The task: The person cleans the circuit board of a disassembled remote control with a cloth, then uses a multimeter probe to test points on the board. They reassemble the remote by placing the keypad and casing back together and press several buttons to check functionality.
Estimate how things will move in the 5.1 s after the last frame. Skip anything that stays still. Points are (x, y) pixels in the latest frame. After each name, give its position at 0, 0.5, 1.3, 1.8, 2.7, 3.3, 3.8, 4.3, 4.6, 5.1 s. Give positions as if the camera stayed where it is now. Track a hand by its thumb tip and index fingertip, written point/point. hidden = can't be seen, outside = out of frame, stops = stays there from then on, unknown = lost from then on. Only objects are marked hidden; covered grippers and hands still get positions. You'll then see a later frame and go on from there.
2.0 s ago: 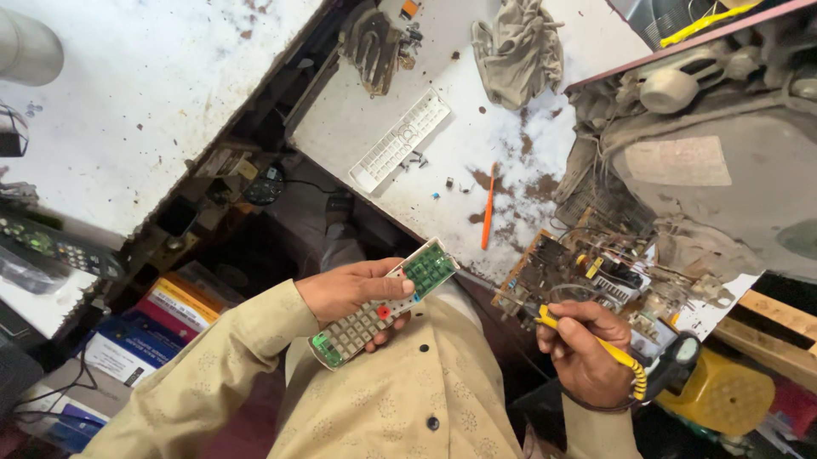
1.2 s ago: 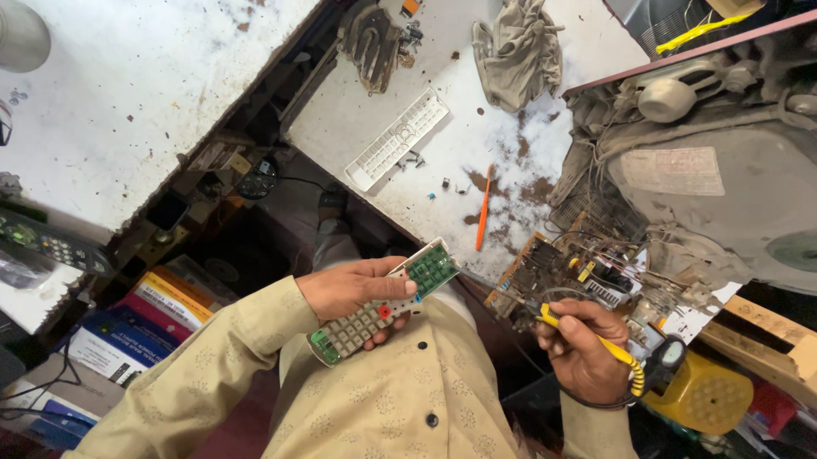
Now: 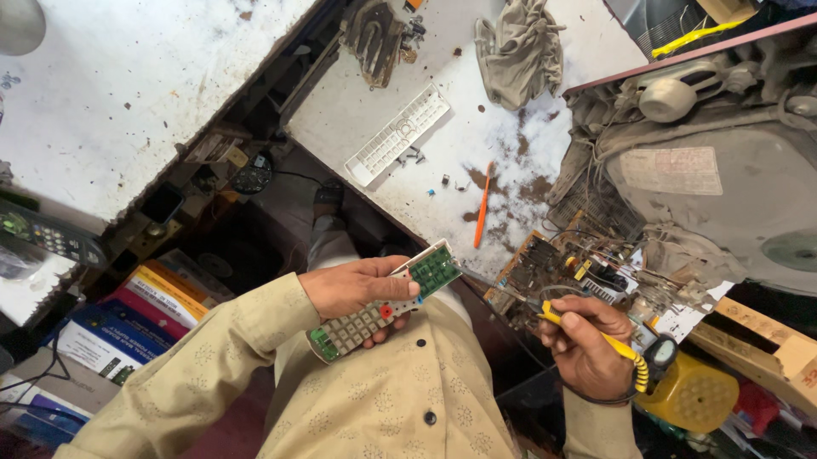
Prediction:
white remote body with green circuit board: (384, 301) (385, 301) (385, 300) (383, 302) (382, 303) (382, 304) (381, 304) (313, 267) (249, 263) (295, 246)
rubber keypad with colored buttons: (366, 317) (367, 317) (367, 317) (365, 318) (364, 320) (364, 320) (363, 320) (304, 289) (248, 288) (291, 271)
yellow soldering iron: (554, 315) (557, 317) (556, 316) (551, 315) (550, 315) (553, 317) (568, 322) (427, 222) (330, 109) (322, 105)
left hand: (418, 287)/(428, 287) (418, 286)/(426, 290) (418, 287)/(428, 288) (416, 287)/(429, 285) (415, 289)/(427, 287) (415, 289)/(428, 286) (414, 289)/(426, 288) (321, 236)/(344, 227) (241, 233)/(270, 212) (293, 216)/(321, 203)
right hand: (573, 318)/(562, 305) (577, 322)/(568, 308) (578, 322)/(566, 307) (572, 319)/(561, 304) (570, 319)/(561, 306) (573, 322)/(562, 309) (590, 326)/(581, 312) (401, 224)/(406, 211) (298, 112)/(304, 66) (362, 101)/(351, 101)

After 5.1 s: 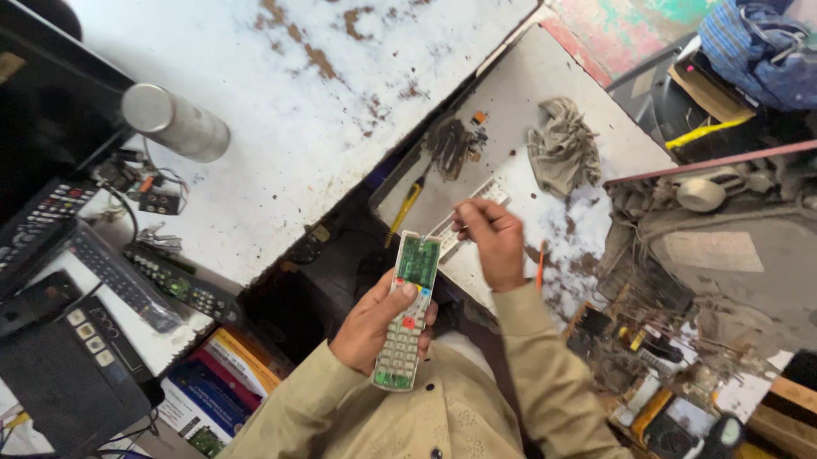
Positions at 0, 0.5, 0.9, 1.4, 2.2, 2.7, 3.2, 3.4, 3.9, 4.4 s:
white remote body with green circuit board: (407, 311) (429, 311) (429, 315) (425, 315) (420, 317) (413, 318) (411, 303) (421, 301) (429, 302) (431, 304)
rubber keypad with colored buttons: (403, 333) (424, 334) (424, 338) (421, 336) (414, 336) (408, 336) (412, 295) (422, 292) (429, 293) (433, 297)
left hand: (410, 286)/(426, 276) (435, 285)/(452, 274) (434, 288)/(452, 277) (431, 287)/(448, 281) (422, 285)/(438, 284) (414, 286)/(431, 283) (418, 293)/(430, 265) (424, 292)/(437, 263) (431, 295)/(444, 266) (432, 306)/(446, 269)
right hand: (460, 198)/(449, 197) (465, 241)/(459, 238) (464, 242)/(456, 241) (457, 250)/(453, 235) (451, 238)/(440, 238) (440, 239)/(430, 244) (476, 246)/(449, 250) (463, 253)/(444, 243) (456, 241)/(431, 244) (457, 247)/(430, 246)

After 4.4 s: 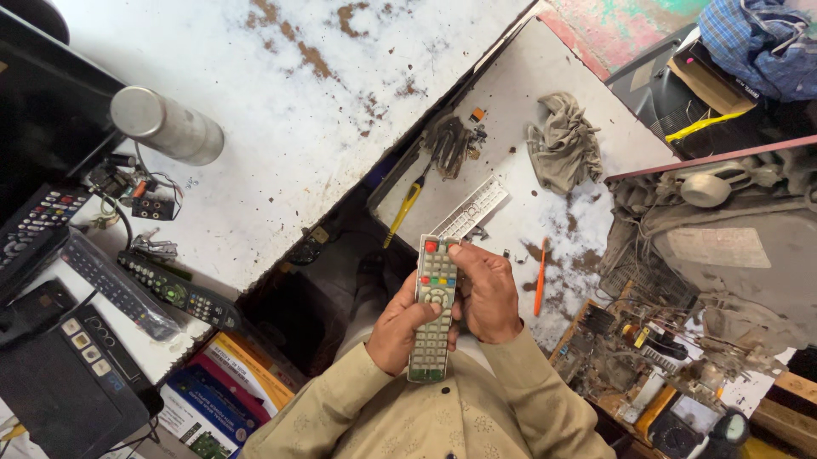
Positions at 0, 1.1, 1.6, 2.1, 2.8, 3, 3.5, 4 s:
white remote body with green circuit board: (434, 307) (433, 310) (431, 305) (432, 310) (430, 310) (430, 310) (429, 312) (399, 273)
rubber keypad with colored buttons: (435, 300) (433, 305) (431, 300) (432, 305) (430, 305) (430, 305) (430, 307) (398, 267)
left hand: (434, 309)/(448, 271) (434, 315)/(447, 268) (424, 327)/(442, 269) (426, 329)/(443, 274) (423, 330)/(440, 271) (423, 331)/(442, 273) (423, 333)/(441, 274) (398, 281)/(400, 243)
right hand: (459, 249)/(432, 248) (462, 266)/(469, 230) (445, 292)/(432, 258) (436, 298)/(428, 260) (436, 298)/(430, 259) (444, 294)/(432, 258) (445, 294)/(430, 261) (463, 288)/(455, 264)

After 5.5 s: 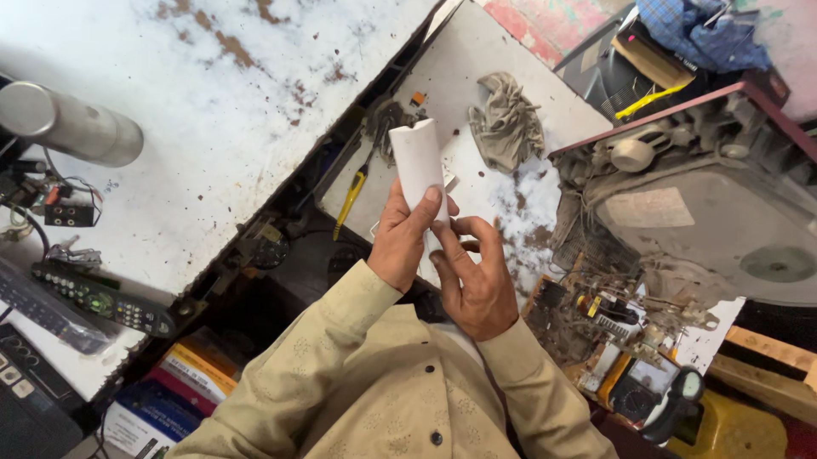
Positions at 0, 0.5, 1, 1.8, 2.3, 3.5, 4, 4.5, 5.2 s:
white remote body with green circuit board: (425, 201) (404, 213) (397, 231) (408, 227) (409, 231) (409, 236) (406, 237) (417, 233) (410, 218)
rubber keypad with colored buttons: hidden hidden hidden hidden hidden hidden hidden (431, 194) (408, 209)
small white battery cover: (439, 246) (444, 267) (495, 183) (484, 190) stops
left hand: (433, 192)/(435, 177) (406, 200)/(413, 188) (394, 215)/(407, 200) (410, 221)/(420, 204) (414, 220)/(422, 203) (412, 225)/(420, 214) (407, 225)/(419, 206) (411, 234)/(429, 209) (360, 180)/(412, 156)
right hand: (436, 255)/(436, 218) (442, 261)/(451, 249) (479, 170)/(494, 156) (423, 287)/(423, 241) (420, 285)/(424, 234) (431, 283)/(422, 275) (430, 287)/(423, 260) (429, 285)/(446, 258) (451, 269)/(465, 237)

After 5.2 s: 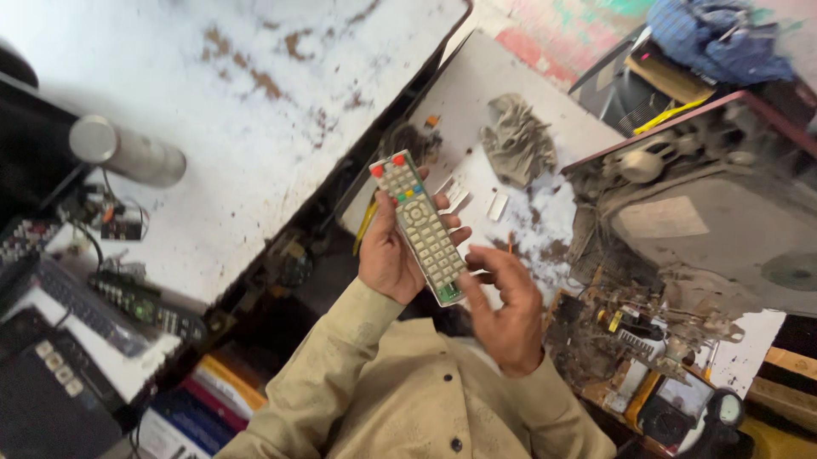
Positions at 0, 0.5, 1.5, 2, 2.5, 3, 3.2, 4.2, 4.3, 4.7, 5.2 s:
white remote body with green circuit board: (421, 229) (414, 247) (418, 257) (428, 268) (420, 276) (425, 288) (432, 293) (447, 305) (449, 305) stops
rubber keypad with colored buttons: (419, 221) (387, 237) (386, 242) (413, 258) (510, 228) (509, 229) (497, 224) (498, 210) stops
left hand: (374, 194)/(422, 171) (372, 212)/(418, 199) (384, 220)/(427, 212) (404, 233)/(440, 227) (402, 240)/(436, 229) (420, 258)/(442, 252) (430, 262)/(451, 258) (434, 261)/(474, 271) (438, 262)/(476, 271) (437, 259)/(476, 276) (442, 264)/(476, 276)
right hand: (460, 277)/(473, 246) (440, 305)/(440, 276) (445, 294)/(446, 287) (467, 321)/(467, 312) (557, 232)/(561, 215) (551, 246)/(551, 235) (522, 244)/(522, 231) (471, 249)/(465, 240) (471, 242)/(467, 236) (475, 242)/(474, 239) (477, 243)/(480, 252)

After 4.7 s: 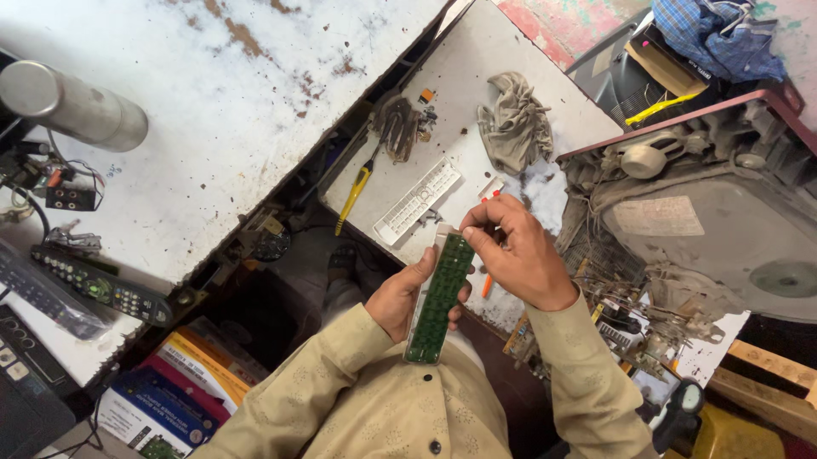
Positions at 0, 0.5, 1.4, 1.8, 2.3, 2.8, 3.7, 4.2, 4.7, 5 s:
white remote body with green circuit board: (438, 296) (442, 297) (440, 300) (435, 299) (434, 299) (431, 296) (399, 293) (396, 293) (413, 281) (417, 279)
rubber keypad with colored buttons: (493, 199) (493, 199) (493, 199) (493, 199) (493, 199) (493, 199) (516, 229) (511, 219) (513, 251) (456, 286)
left hand: (426, 248)/(465, 267) (432, 254)/(465, 267) (429, 254)/(463, 275) (422, 250)/(468, 276) (437, 264)/(466, 281) (432, 259)/(453, 274) (389, 251)/(426, 269) (376, 246)/(421, 269) (388, 234)/(441, 257) (392, 232)/(444, 255)
right hand: (468, 232)/(467, 229) (470, 234)/(471, 243) (463, 230)/(470, 246) (466, 230)/(464, 234) (466, 236)/(464, 233) (453, 262)/(445, 246) (523, 242)/(523, 236) (487, 210)/(513, 196) (524, 238)/(520, 209) (459, 272)/(462, 265)

